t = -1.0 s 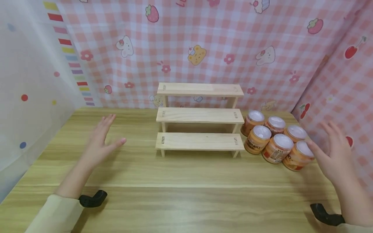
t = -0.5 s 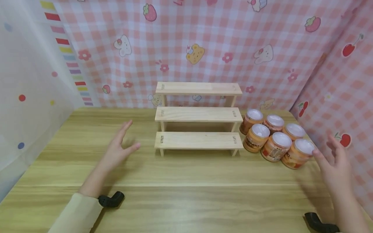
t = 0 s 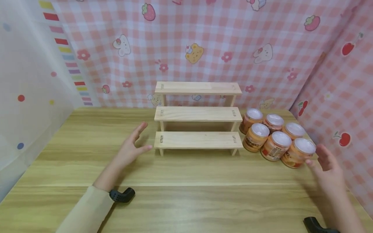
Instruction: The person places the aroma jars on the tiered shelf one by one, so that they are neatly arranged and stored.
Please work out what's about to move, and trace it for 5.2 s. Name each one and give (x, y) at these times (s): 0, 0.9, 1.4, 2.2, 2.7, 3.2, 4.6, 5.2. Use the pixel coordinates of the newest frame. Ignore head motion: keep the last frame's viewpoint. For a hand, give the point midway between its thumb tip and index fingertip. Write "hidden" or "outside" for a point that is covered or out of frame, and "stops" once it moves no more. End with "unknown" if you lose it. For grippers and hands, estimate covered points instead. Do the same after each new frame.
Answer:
orange aroma jar with white lid: (298, 153) (298, 153) (299, 153) (305, 152) (309, 148) (297, 139) (235, 100) (217, 81)
left hand: (150, 133) (159, 140) unknown
right hand: (306, 149) (292, 152) (292, 151) (299, 149) (303, 145) (292, 137) (233, 98) (215, 79)

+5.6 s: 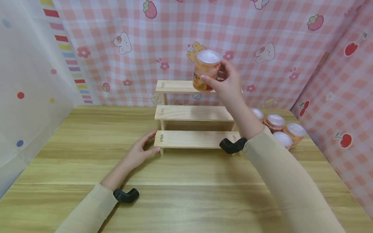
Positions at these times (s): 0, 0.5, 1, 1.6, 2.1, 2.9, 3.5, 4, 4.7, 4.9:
orange aroma jar with white lid: (206, 71) (192, 65) (189, 68) (188, 72) stops
right hand: (205, 70) (191, 64) (188, 66) (188, 69) (187, 70) (198, 86) (213, 108) (233, 121) (266, 135) (271, 137)

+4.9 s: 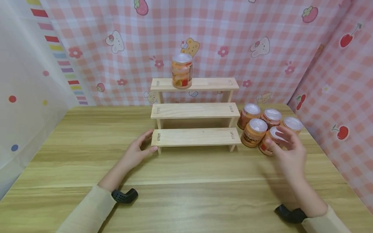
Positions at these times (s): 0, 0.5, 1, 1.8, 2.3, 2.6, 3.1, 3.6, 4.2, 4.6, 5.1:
orange aroma jar with white lid: (273, 141) (273, 141) (273, 141) (274, 141) (276, 141) (279, 140) (280, 137) (278, 129) (260, 106) (246, 90) (234, 73)
right hand: (268, 132) (278, 135) (277, 137) (271, 139) (273, 138) (276, 138) (277, 135) (275, 128) (258, 105) (244, 87) (232, 70)

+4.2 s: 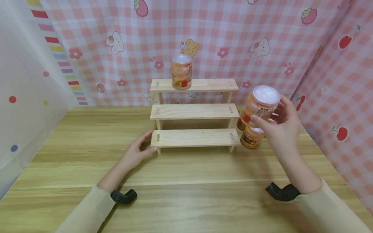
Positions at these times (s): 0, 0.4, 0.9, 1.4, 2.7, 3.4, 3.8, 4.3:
orange aroma jar with white lid: (259, 107) (245, 91) (233, 74) (224, 65) (212, 71) stops
right hand: (258, 105) (243, 88) (231, 71) (224, 62) (213, 67) (213, 70) (218, 72) (232, 87)

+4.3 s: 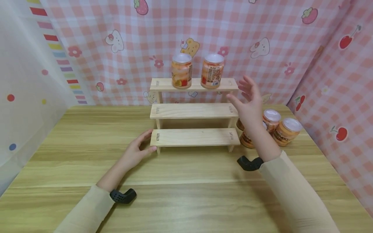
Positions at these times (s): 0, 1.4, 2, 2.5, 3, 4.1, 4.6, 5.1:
orange aroma jar with white lid: (287, 132) (287, 132) (287, 132) (286, 131) (286, 132) (292, 130) (297, 126) (297, 120)
right hand: (232, 86) (290, 124) (292, 127) (288, 127) (284, 127) (291, 126) (297, 123) (296, 117)

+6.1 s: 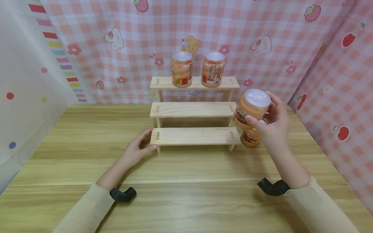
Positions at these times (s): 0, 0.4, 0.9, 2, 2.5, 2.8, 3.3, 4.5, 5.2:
orange aroma jar with white lid: (252, 109) (231, 104) (209, 94) (184, 92) (183, 96) stops
right hand: (251, 104) (232, 97) (210, 88) (185, 86) (183, 90) (183, 92) (184, 93) (227, 111) (258, 120)

